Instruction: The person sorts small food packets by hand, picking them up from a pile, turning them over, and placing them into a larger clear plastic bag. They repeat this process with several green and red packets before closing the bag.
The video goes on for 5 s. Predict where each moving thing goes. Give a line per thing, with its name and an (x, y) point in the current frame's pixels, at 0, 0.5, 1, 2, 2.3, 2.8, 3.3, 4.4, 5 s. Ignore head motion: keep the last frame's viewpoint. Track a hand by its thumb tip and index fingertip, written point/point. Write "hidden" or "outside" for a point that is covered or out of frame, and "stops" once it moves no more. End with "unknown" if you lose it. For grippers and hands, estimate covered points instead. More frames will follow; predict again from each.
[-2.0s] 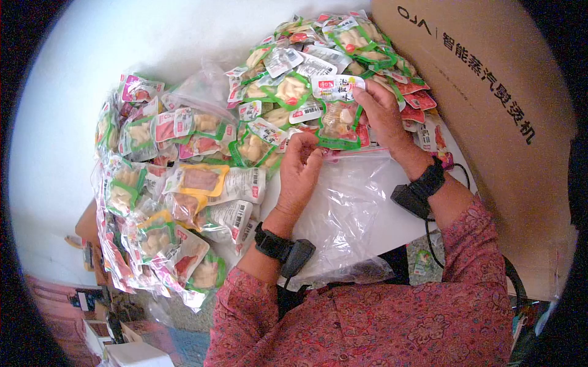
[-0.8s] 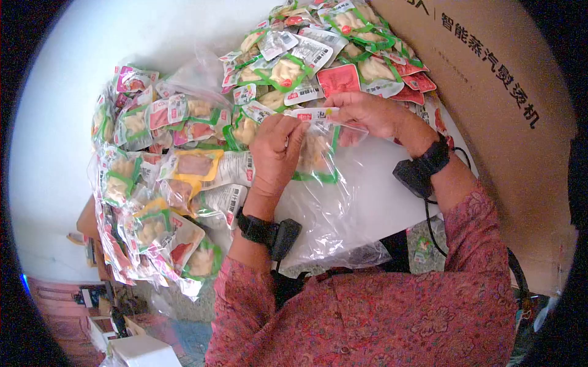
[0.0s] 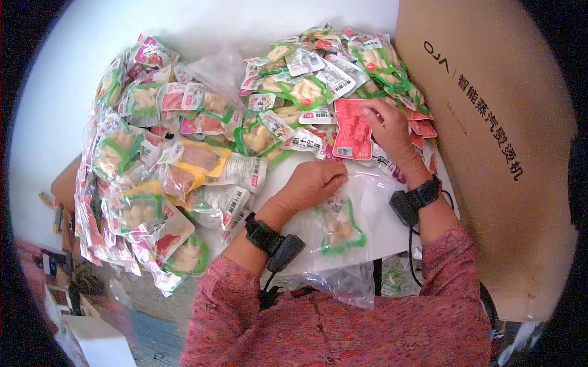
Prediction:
clear plastic zip bag: (347, 229) (337, 230) (336, 228) (331, 219) stops
pink and white snack packet: (309, 141) (306, 141) (330, 127) (315, 119) (324, 138) (328, 131) (323, 131) (323, 132) (300, 122)
left hand: (344, 180)/(339, 177) (343, 176)/(339, 178) (335, 159)/(332, 168) (303, 136)/(311, 133) (303, 136)/(311, 142) (312, 137)/(323, 133) (305, 136)/(312, 132) (326, 147)/(326, 129) (306, 133)/(306, 123)
right hand: (366, 111)/(364, 106) (317, 154)/(309, 124) (345, 121)/(337, 113) (342, 109)/(339, 89) (338, 131)/(319, 108) (334, 123)/(327, 119) (331, 129)/(326, 129) (338, 113)/(328, 114) (330, 130)/(328, 130)

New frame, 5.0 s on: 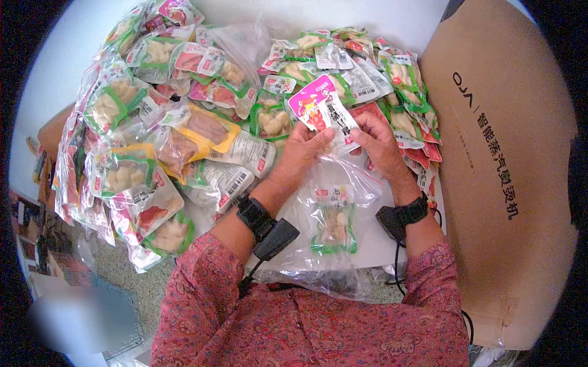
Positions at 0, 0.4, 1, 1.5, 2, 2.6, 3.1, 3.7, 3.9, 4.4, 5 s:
clear plastic zip bag: (334, 218) (334, 218) (334, 218) (334, 218) (334, 218) (334, 218) (334, 218) (364, 214) (367, 214) (355, 213) (352, 217)
pink and white snack packet: (324, 116) (319, 109) (359, 125) (369, 119) (369, 125) (371, 125) (372, 129) (360, 212) stops
small green snack packet: (274, 121) (274, 121) (274, 121) (274, 121) (274, 121) (274, 121) (274, 121) (274, 121) (274, 121) (274, 121) (330, 97)
left hand: (330, 129)/(329, 118) (329, 128)/(326, 119) (337, 139)/(344, 139) (334, 137)/(342, 141) (337, 143)/(343, 139) (338, 144)/(346, 134) (358, 150)/(357, 116) (364, 149)/(362, 146) (355, 142)/(354, 140) (350, 162)/(346, 161) (349, 158)/(348, 151)
right hand: (353, 132)/(350, 131) (347, 134)/(343, 128) (394, 110)/(383, 113) (388, 117)/(386, 94) (389, 113)/(377, 103) (393, 110)/(379, 107) (394, 111)/(389, 97) (366, 185)/(349, 173) (364, 168)/(352, 166) (310, 118)/(303, 101) (328, 101)/(327, 70)

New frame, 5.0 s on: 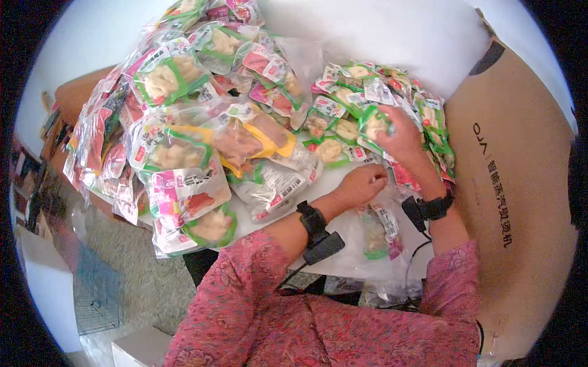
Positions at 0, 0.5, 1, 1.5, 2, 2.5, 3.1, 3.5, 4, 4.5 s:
small green snack packet: (379, 128) (390, 159) (390, 150) (393, 153) (395, 157) (402, 159) (403, 159) (399, 162) (400, 163) (397, 167)
left hand: (386, 183)/(383, 177) (375, 151)/(376, 152) (373, 150)/(375, 147) (382, 164)/(381, 165) (389, 171)/(386, 165) (396, 178)/(395, 169) (398, 178)/(394, 169) (391, 186)/(389, 175) (388, 189)/(386, 180) (389, 173)/(390, 172)
right hand: (379, 132)/(382, 106) (405, 157)/(403, 132) (408, 155)/(402, 136) (415, 153)/(402, 141) (412, 153)/(403, 145) (415, 151)/(406, 145) (418, 150)/(409, 144) (414, 152)/(405, 146) (413, 151)/(405, 146) (406, 157)/(399, 150)

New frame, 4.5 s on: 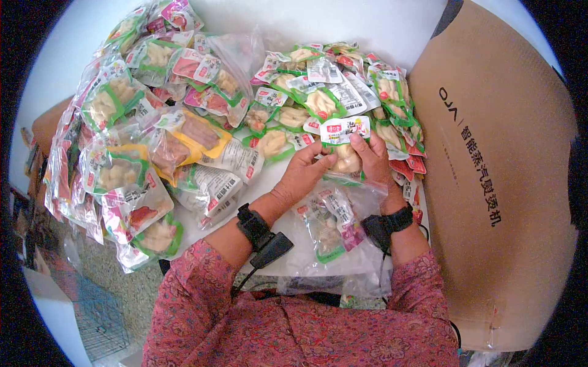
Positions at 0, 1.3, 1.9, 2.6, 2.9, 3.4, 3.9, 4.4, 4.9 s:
clear plastic zip bag: (338, 231) (338, 231) (338, 231) (338, 231) (341, 229) (339, 220) (341, 224) (323, 232) (324, 232)
small green snack packet: (345, 149) (345, 159) (344, 156) (345, 154) (347, 154) (333, 174) (307, 245) stops
left hand: (335, 157)/(338, 155) (337, 163)/(341, 157) (334, 159)/(335, 159) (334, 157)/(333, 160) (334, 156)/(327, 143) (327, 153)/(324, 150) (330, 160)/(328, 159) (332, 176)/(337, 167) (330, 184)/(339, 171)
right hand: (353, 136)/(345, 130) (364, 130)/(350, 135) (363, 130)/(353, 133) (368, 124)/(355, 125) (367, 126)/(358, 124) (347, 144)/(339, 139) (343, 174)/(336, 180) (277, 161)/(259, 133) (284, 150)/(279, 145)

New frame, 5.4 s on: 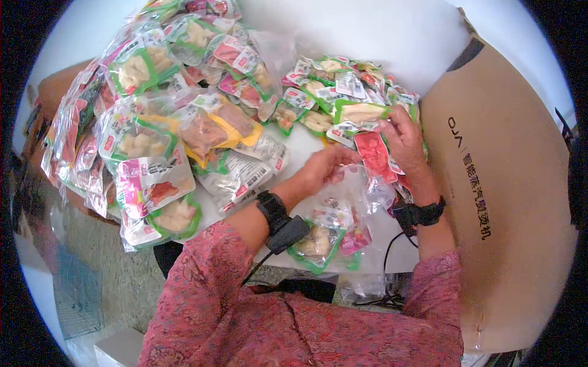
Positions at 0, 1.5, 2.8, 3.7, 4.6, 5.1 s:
clear plastic zip bag: (338, 220) (345, 236) stops
larger green snack packet: (364, 113) (357, 167) (360, 166) (359, 166) (369, 161) (371, 157)
left hand: (348, 147)/(359, 162) (350, 158)/(356, 154) (343, 156)/(353, 150) (349, 163)/(357, 149) (352, 182)/(358, 171) (357, 175)/(360, 166)
right hand: (382, 126)/(380, 117) (371, 162)/(366, 159) (375, 160)/(369, 157) (373, 160)/(367, 157) (387, 153)/(381, 153) (390, 152)/(384, 151)

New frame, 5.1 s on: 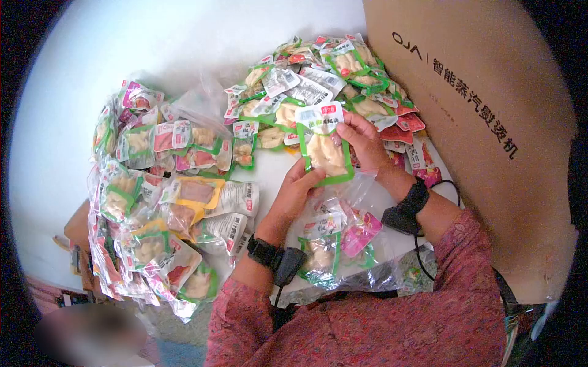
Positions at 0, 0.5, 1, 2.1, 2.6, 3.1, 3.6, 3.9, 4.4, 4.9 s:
clear plastic zip bag: (345, 234) (345, 234) (345, 234) (342, 226) (334, 218) (335, 214) (341, 229) (349, 233) (337, 230) (336, 230)
larger green snack packet: (324, 144) (325, 161) (336, 144) (316, 228) (315, 221) (322, 209) (338, 248) stops
left hand: (322, 171)/(323, 158) (307, 171)/(327, 167) (300, 154)/(330, 155) (308, 162)/(306, 160) (308, 145)/(309, 146) (307, 141)/(310, 144) (322, 168)/(323, 172) (331, 181)/(328, 181) (316, 167)/(321, 171) (291, 151)/(307, 150)
right hand: (340, 125)/(335, 127) (335, 146)/(318, 123) (346, 118)/(339, 109) (328, 189)/(319, 185) (327, 179)/(311, 173) (336, 170)/(321, 167) (346, 117)/(341, 120) (335, 136)/(333, 130) (286, 134)/(274, 111) (314, 122)/(307, 109)

